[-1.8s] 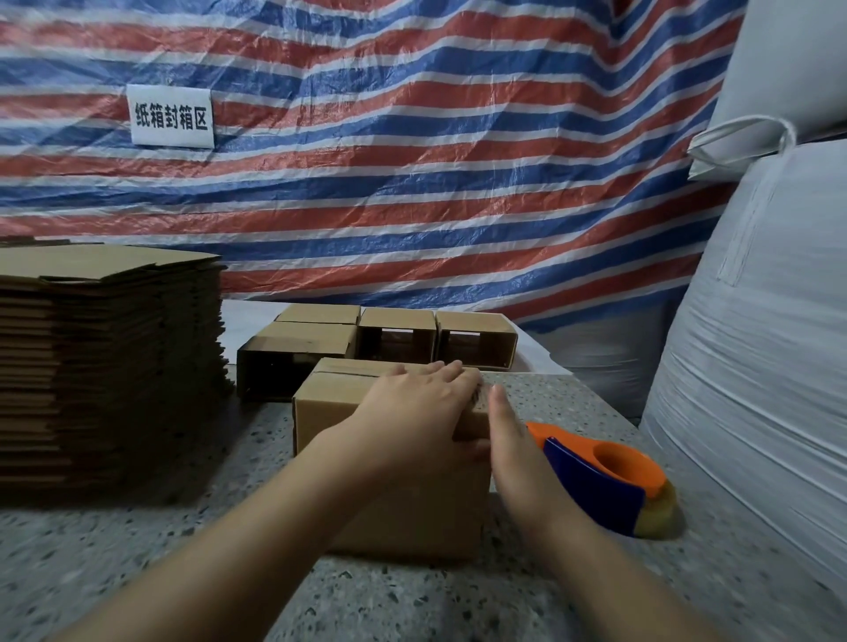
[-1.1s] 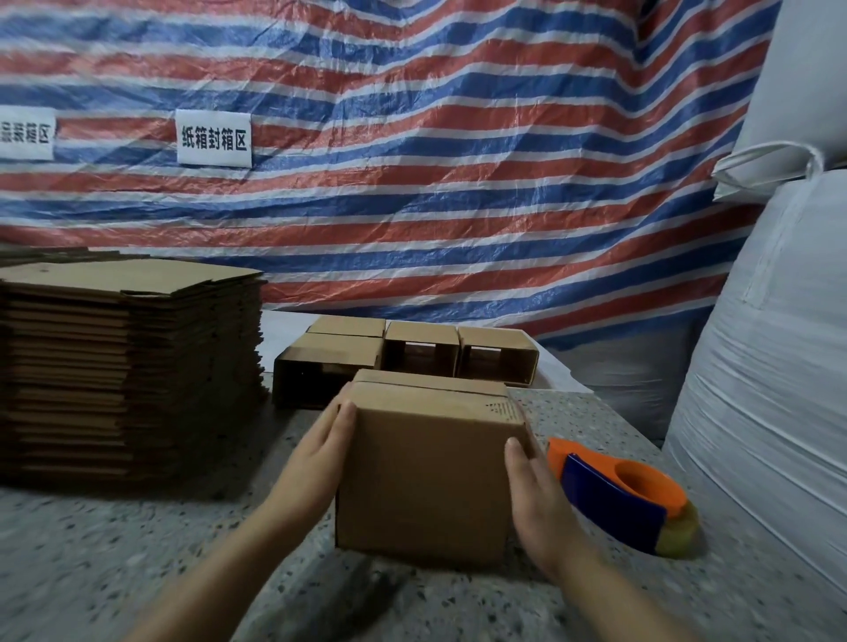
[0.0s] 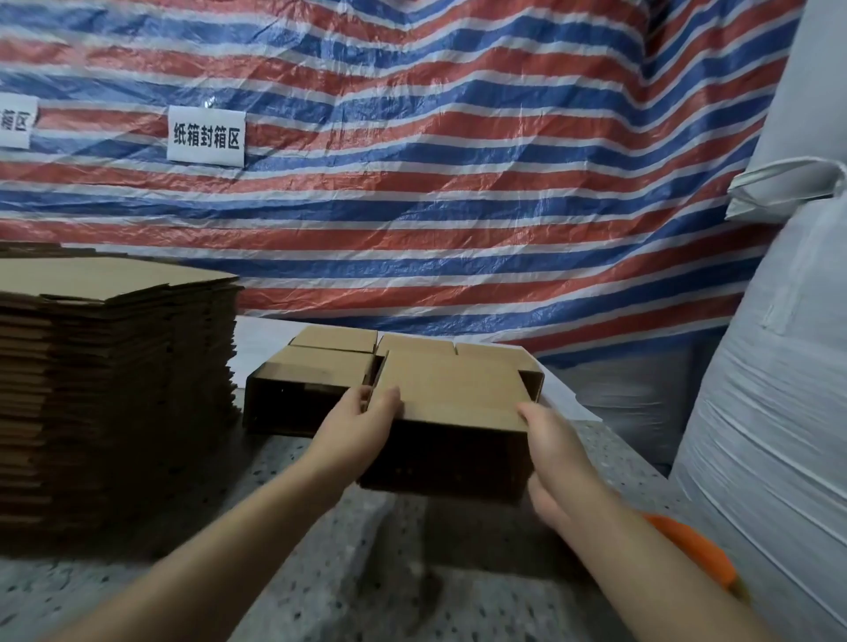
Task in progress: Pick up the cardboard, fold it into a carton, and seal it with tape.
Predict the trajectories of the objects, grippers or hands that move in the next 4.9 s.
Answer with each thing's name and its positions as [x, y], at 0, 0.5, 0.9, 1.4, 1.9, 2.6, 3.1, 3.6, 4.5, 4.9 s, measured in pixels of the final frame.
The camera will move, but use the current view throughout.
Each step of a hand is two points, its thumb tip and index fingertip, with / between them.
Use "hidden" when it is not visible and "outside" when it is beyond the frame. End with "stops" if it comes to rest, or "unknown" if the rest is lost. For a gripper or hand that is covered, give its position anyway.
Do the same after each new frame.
brown cardboard carton: [450, 421] [419, 387] [415, 381] [397, 387] stops
brown cardboard carton: [99, 277] [99, 277] [99, 277] [99, 277] [87, 291] [317, 250] [410, 286] [435, 439] [422, 483] [436, 516]
left hand: [394, 382]/[388, 390] [394, 370]/[372, 367] [387, 362]/[367, 363] [287, 271]/[270, 276] [140, 320]/[142, 318] [225, 102]/[230, 88] [340, 84]/[317, 74] [364, 317]/[341, 337] [352, 358]/[366, 371] [328, 373]/[380, 422]
right hand: [514, 408]/[503, 401] [464, 388]/[454, 389] [469, 372]/[457, 391] [464, 322]/[461, 341] [427, 280]/[431, 317] [427, 158]/[467, 188] [584, 117]/[560, 191] [572, 330]/[554, 366] [553, 372]/[512, 399] [578, 390]/[493, 405]

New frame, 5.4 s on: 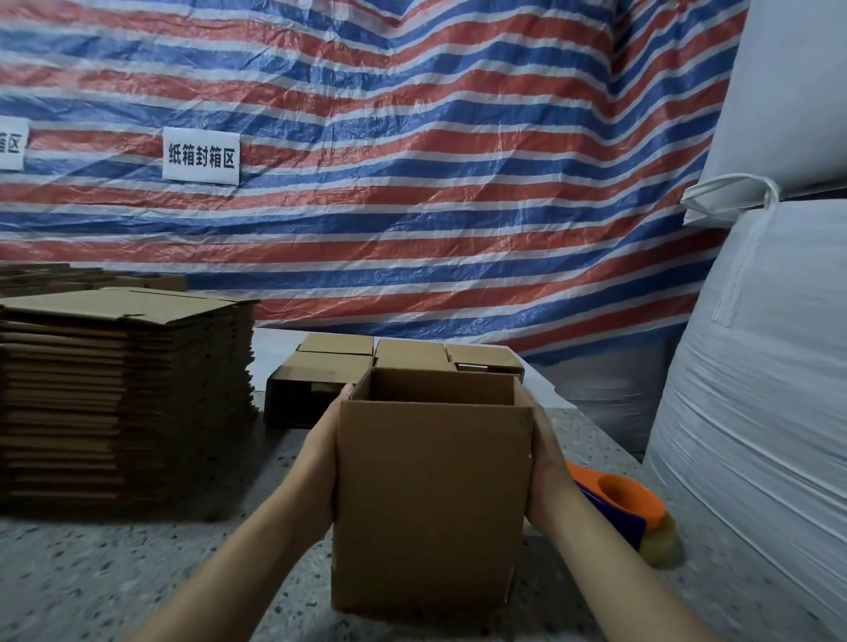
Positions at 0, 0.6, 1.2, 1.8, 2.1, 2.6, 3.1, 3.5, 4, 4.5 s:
brown cardboard carton: [431, 492] [440, 497] [441, 496] [439, 494] [441, 497] [438, 511] [439, 511] [438, 516] stops
left hand: [357, 380]/[397, 412] [389, 417]/[403, 429] [383, 414]/[395, 421] [383, 417]/[394, 408] [367, 393]/[397, 422] [380, 412]/[391, 428] [386, 423]/[364, 355] [372, 417]/[389, 420] [471, 435]/[472, 398] [496, 460]/[490, 422]
right hand: [517, 389]/[475, 409] [505, 436]/[492, 450] [515, 411]/[485, 431] [511, 413]/[509, 400] [516, 416]/[487, 412] [548, 399]/[487, 417] [503, 433]/[530, 363] [507, 427]/[494, 402] [514, 430]/[490, 436] [564, 423]/[574, 450]

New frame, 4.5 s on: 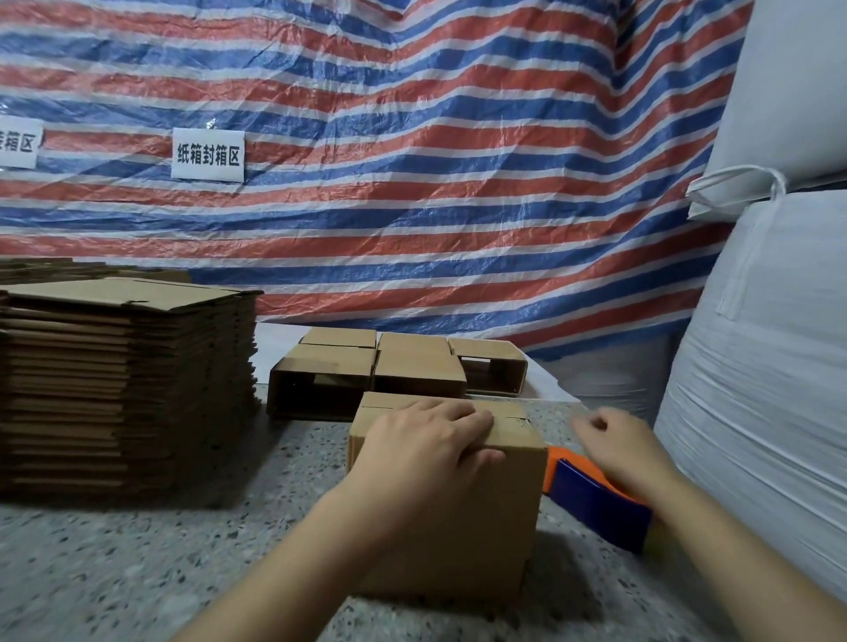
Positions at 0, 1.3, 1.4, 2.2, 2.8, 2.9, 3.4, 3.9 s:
orange and blue tape dispenser: [609, 499] [509, 353] [503, 354] [489, 357] [501, 365] [496, 366] [469, 365] [460, 370]
left hand: [500, 445]/[494, 409] [488, 409]/[477, 413] [447, 369]/[464, 392] [410, 341]/[417, 353] [356, 364]/[362, 378] [353, 376]/[354, 393] [336, 397]/[339, 412] [350, 415]/[352, 439]
right hand: [567, 413]/[578, 439] [498, 294]/[502, 330] [492, 299]/[496, 333] [478, 306]/[487, 340] [461, 320]/[490, 348] [451, 328]/[483, 350] [423, 342]/[469, 356] [417, 346]/[460, 361]

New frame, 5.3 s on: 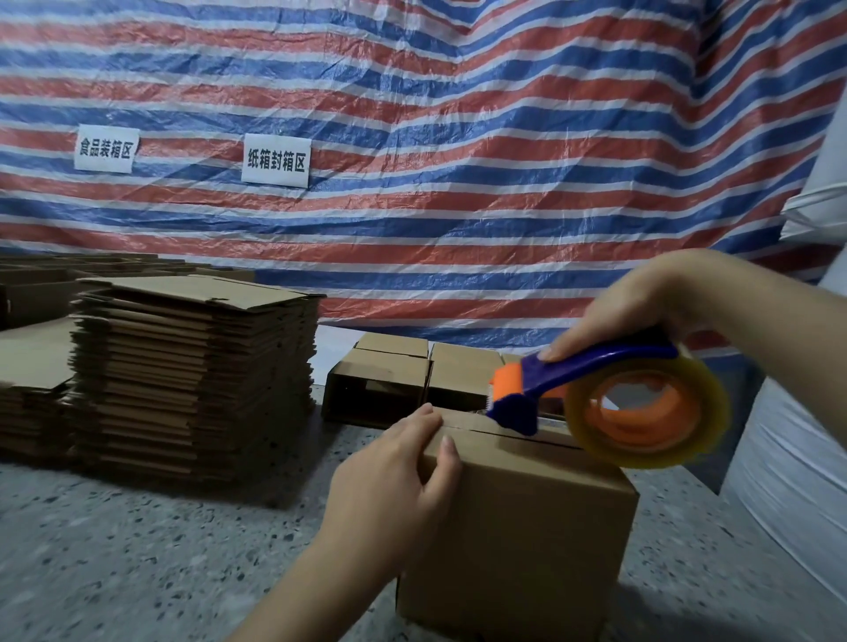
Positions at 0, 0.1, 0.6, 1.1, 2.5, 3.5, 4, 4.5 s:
orange and blue tape dispenser: [625, 397] [680, 407] [687, 443] [751, 467] [699, 563] [722, 563] stops
left hand: [455, 436]/[451, 399] [458, 438]/[454, 400] [585, 485]/[533, 411] [588, 500]/[525, 447] [653, 508]/[624, 427] [669, 517]/[619, 422] [643, 510]/[626, 392] [426, 390]/[416, 451]
right hand: [544, 363]/[586, 381] [592, 376]/[630, 390] [618, 403]/[654, 425] [677, 427]/[709, 446] [662, 477]/[703, 531] [638, 478]/[606, 496] [642, 481]/[577, 468] [649, 435]/[602, 497]

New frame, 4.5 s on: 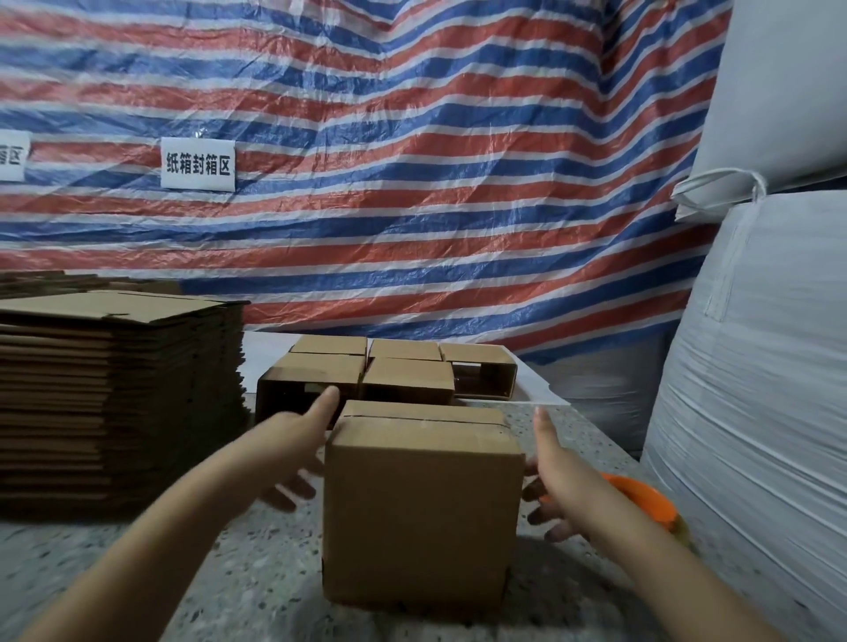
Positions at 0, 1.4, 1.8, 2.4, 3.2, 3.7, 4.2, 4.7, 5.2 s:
brown cardboard carton: [422, 506] [502, 382] [518, 379] [497, 382] [495, 392] stops
brown cardboard carton: [112, 306] [112, 306] [112, 306] [112, 306] [112, 306] [78, 295] [91, 300] [240, 196] [377, 259]
left hand: [337, 387]/[336, 445] [476, 367]/[438, 332] [479, 376]/[481, 359] [481, 393]/[463, 382] [434, 341]/[417, 347] [206, 311]/[179, 300] [186, 320]/[188, 322] [281, 131]/[275, 142] [327, 158]/[274, 166]
right hand: [533, 405]/[512, 465] [550, 369]/[536, 373] [552, 373]/[542, 379] [530, 379]/[530, 387] [509, 328]/[513, 349] [350, 280]/[365, 296] [329, 302]/[348, 323] [455, 133]/[476, 161] [527, 159]/[509, 202]

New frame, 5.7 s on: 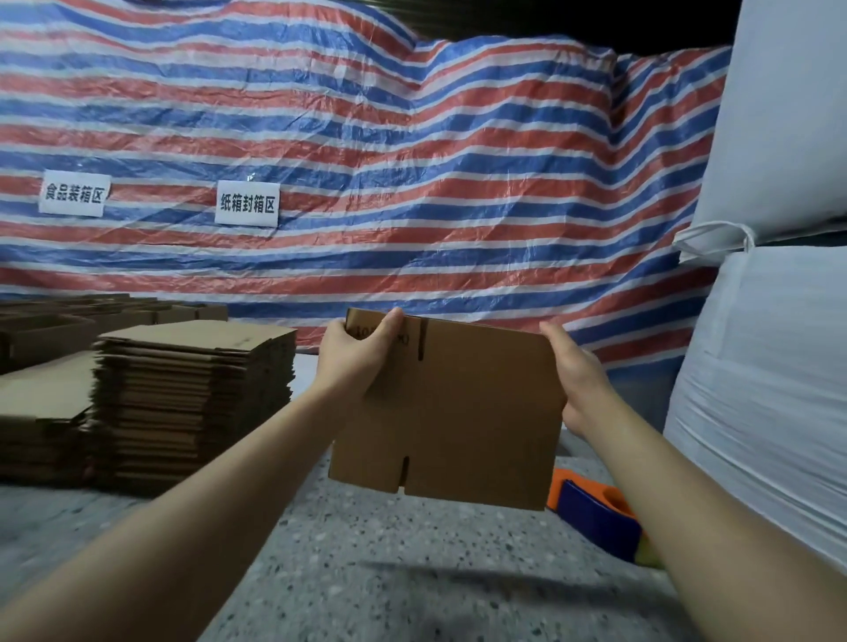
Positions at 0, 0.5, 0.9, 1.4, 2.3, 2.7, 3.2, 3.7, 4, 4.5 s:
brown cardboard carton: [450, 410] [441, 483] [446, 487] [456, 494] [459, 505] [459, 506] [459, 506] [459, 507] [459, 507] [458, 519]
left hand: [399, 305]/[377, 325] [383, 385]/[370, 403] [387, 376]/[340, 400] [388, 390]/[403, 407] [409, 411]/[431, 434] [410, 421]/[426, 439] [407, 428]/[400, 412] [383, 400]/[430, 429] [384, 413]/[422, 429] [394, 433]/[406, 424]
right hand: [541, 318]/[524, 342] [520, 394]/[505, 416] [552, 387]/[504, 397] [564, 403]/[506, 417] [556, 418]/[500, 425] [548, 424]/[504, 432] [557, 423]/[508, 432] [526, 446]/[506, 464] [524, 444]/[510, 464] [526, 428]/[493, 439]

